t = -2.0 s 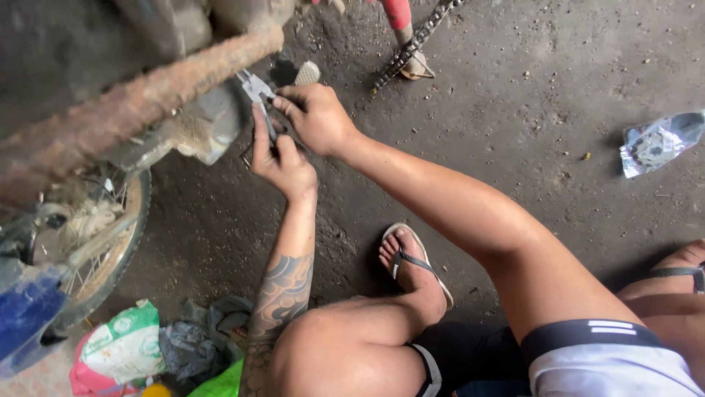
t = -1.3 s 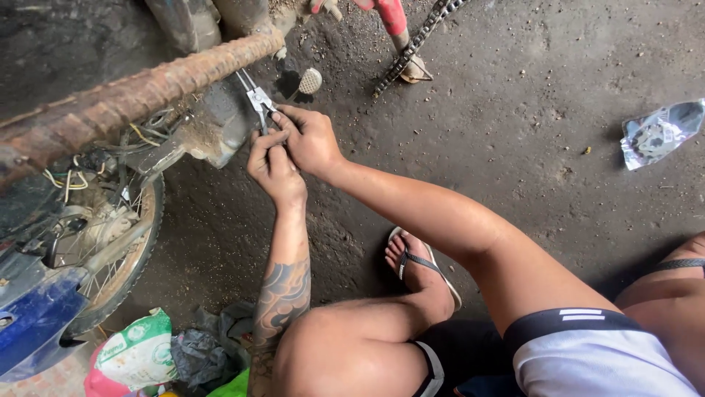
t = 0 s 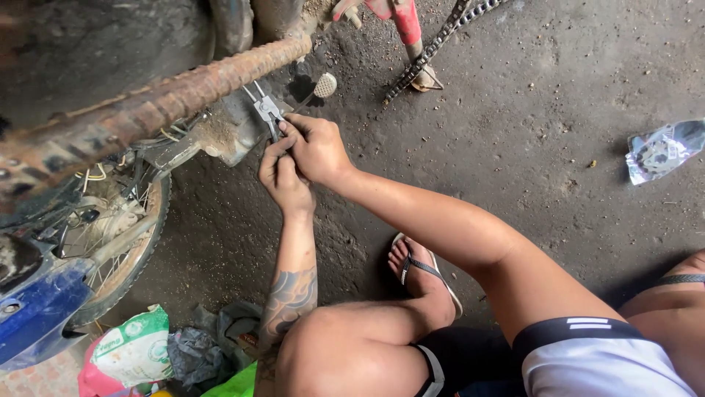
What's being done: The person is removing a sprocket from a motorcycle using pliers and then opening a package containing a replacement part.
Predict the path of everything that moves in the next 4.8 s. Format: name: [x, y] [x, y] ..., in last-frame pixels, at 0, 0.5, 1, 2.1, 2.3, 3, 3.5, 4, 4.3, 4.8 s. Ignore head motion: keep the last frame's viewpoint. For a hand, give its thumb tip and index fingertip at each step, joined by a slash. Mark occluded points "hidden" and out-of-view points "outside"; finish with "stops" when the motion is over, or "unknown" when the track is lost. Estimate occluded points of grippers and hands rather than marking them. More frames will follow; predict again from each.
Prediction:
metal circlip pliers: [270, 112] [277, 112] [276, 111] [281, 106] [281, 107] [276, 110] [279, 112] [296, 152] hidden hidden
left hand: [292, 155]/[295, 142] [279, 148]/[267, 124] [279, 148]/[265, 124] [290, 141]/[272, 119] [297, 141]/[278, 116] [293, 144]/[273, 121] [288, 142]/[270, 122] [292, 157]/[292, 145] [303, 162]/[310, 164] [285, 184]/[286, 185]
right hand: [285, 125]/[277, 120] [292, 121]/[289, 119] [292, 119]/[287, 117] [299, 113]/[291, 112] [302, 113]/[301, 110] [295, 117]/[295, 121] [293, 119]/[289, 120] [302, 149]/[311, 163] [312, 160]/[313, 168] [305, 167]/[306, 173]

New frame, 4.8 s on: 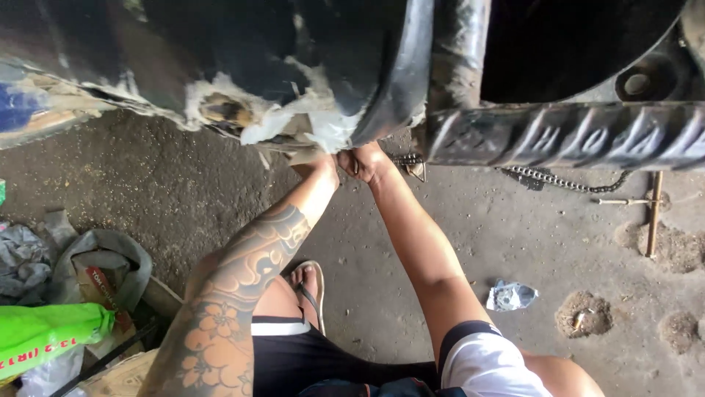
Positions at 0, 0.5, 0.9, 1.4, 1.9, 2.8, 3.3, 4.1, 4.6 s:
metal circlip pliers: hidden hidden hidden hidden hidden [339, 131] [343, 114] [334, 97] [339, 93]
left hand: [315, 138]/[308, 142] [319, 145]/[314, 148] [293, 147]/[291, 149] [286, 155]/[287, 156] [287, 155]/[291, 155] unknown
right hand: [336, 138]/[329, 144] [355, 151]/[348, 157] [400, 187]/[391, 190] [404, 189]/[396, 191] [392, 173]/[386, 175] [337, 115]/[336, 125] [343, 103]/[342, 120] [342, 96]/[346, 119] [347, 94]/[346, 116]

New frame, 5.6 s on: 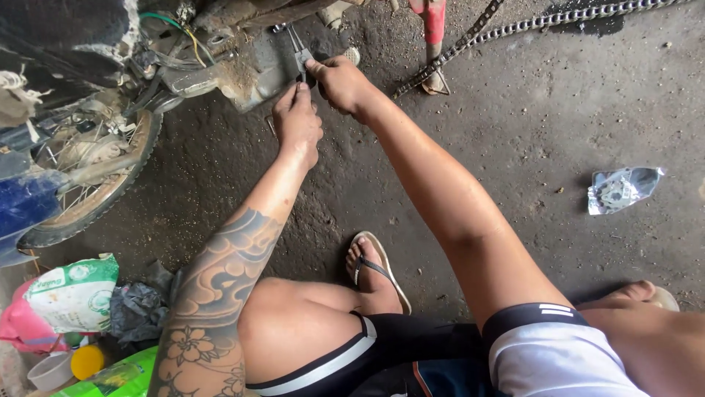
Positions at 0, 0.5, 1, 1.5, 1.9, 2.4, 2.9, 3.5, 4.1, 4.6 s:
metal circlip pliers: [305, 64] [306, 63] [305, 62] [305, 65] [310, 65] [310, 64] [311, 62] [311, 70] [315, 82] [315, 79]
left hand: [302, 85]/[315, 86] [304, 86]/[315, 82] [307, 85]/[319, 85] [308, 88]/[318, 89] [314, 84]/[326, 83] [313, 83]/[324, 84] [317, 85]/[328, 88] [308, 89]/[315, 81] [305, 92]/[307, 94] [312, 87]/[312, 90]
right hand: [312, 62]/[312, 88] [312, 62]/[316, 86] [310, 59]/[317, 86] [310, 63]/[317, 82] [313, 60]/[322, 84] [313, 61]/[324, 83] [315, 64]/[326, 87] [324, 67]/[319, 89] [333, 87]/[321, 100] [329, 83]/[319, 99]

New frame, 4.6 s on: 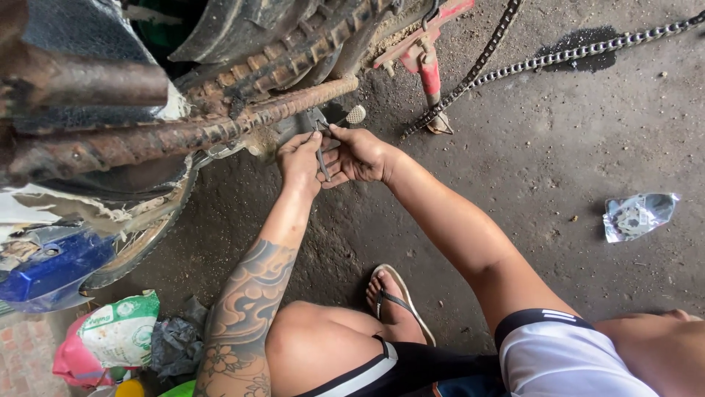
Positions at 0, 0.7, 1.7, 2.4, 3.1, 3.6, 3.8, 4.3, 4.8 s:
metal circlip pliers: [319, 124] [320, 126] [313, 123] [342, 116] [342, 113] [383, 168] [394, 194] hidden hidden
left hand: [317, 131]/[318, 133] [321, 133]/[319, 135] [302, 130]/[304, 132] [320, 127]/[319, 116] [312, 96]/[317, 93] [303, 101]/[301, 81] [308, 103]/[298, 81] [297, 95]/[297, 89] [296, 99]/[300, 73]
right hand: [332, 126]/[324, 141] [330, 133]/[323, 144] [310, 131]/[301, 136] [338, 125]/[334, 130] [345, 119]/[339, 136] [380, 177]/[386, 186] [407, 196]/[408, 187] [312, 112]/[322, 84] [315, 102]/[316, 71]

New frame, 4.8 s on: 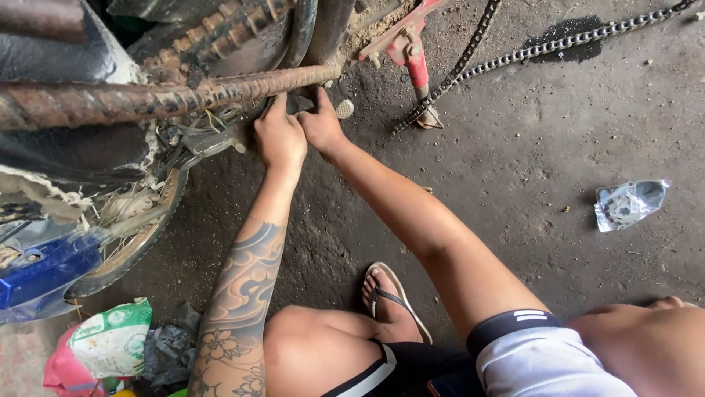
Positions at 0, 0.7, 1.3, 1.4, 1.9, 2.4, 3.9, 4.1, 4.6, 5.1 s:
metal circlip pliers: hidden [409, 181] [409, 181] [409, 181] [409, 181] [409, 181] [406, 184] [434, 189] [693, 264] [673, 242]
worn dark sprocket: hidden [325, 128] [494, 138] [494, 138] [501, 138] [572, 137] [539, 113] stops
silver plastic packet with new sprocket: [629, 204] [629, 204] [629, 204] [629, 204] [629, 204] [629, 204] [629, 204] [629, 204] [629, 204] [645, 188]
left hand: [284, 116]/[287, 90] [302, 129]/[306, 105] [425, 173]/[430, 162] [429, 159]/[434, 157] [511, 143]/[514, 122] [630, 152]/[643, 118] [391, 195]/[390, 180] [415, 192]/[420, 184] [645, 191]/[661, 184] [637, 185]/[627, 183]
right hand: [304, 117]/[304, 85] [324, 141]/[322, 113] [518, 157]/[550, 137] [554, 169]/[573, 159] [522, 174]/[525, 170] [611, 163]/[593, 157] [431, 206]/[433, 194] [451, 181]/[449, 160] [700, 295]/outside [682, 285]/[654, 259]

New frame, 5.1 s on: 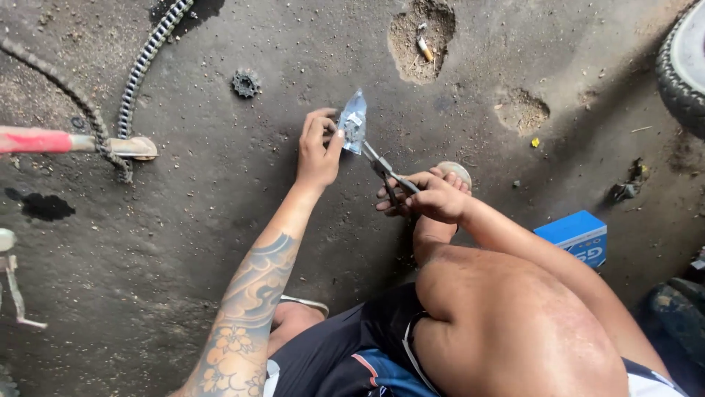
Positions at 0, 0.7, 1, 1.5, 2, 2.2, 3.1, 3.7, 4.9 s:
metal circlip pliers: [383, 170] [375, 156] [371, 152] [369, 155] [407, 141] [414, 145] [405, 141] [414, 141] [381, 189]
silver plastic packet with new sprocket: [352, 124] [349, 145] [345, 146] [347, 162] [346, 157] [359, 171] [340, 152] [325, 148] [321, 141]
left hand: [342, 129]/[336, 131] [337, 123]/[331, 128] [335, 127]/[330, 136] [328, 138]/[321, 146] [315, 134]/[310, 144] [345, 151]/[336, 158] [337, 148]/[338, 157] [301, 146]/[312, 150] [311, 205]/[285, 147]
right hand: [409, 200]/[388, 185] [382, 166]/[390, 189] [377, 164]/[393, 173] [382, 164]/[397, 181] [401, 163]/[411, 139] [371, 166]/[374, 170] [398, 170]/[408, 147] [413, 164]/[423, 168] [413, 214]/[419, 232]

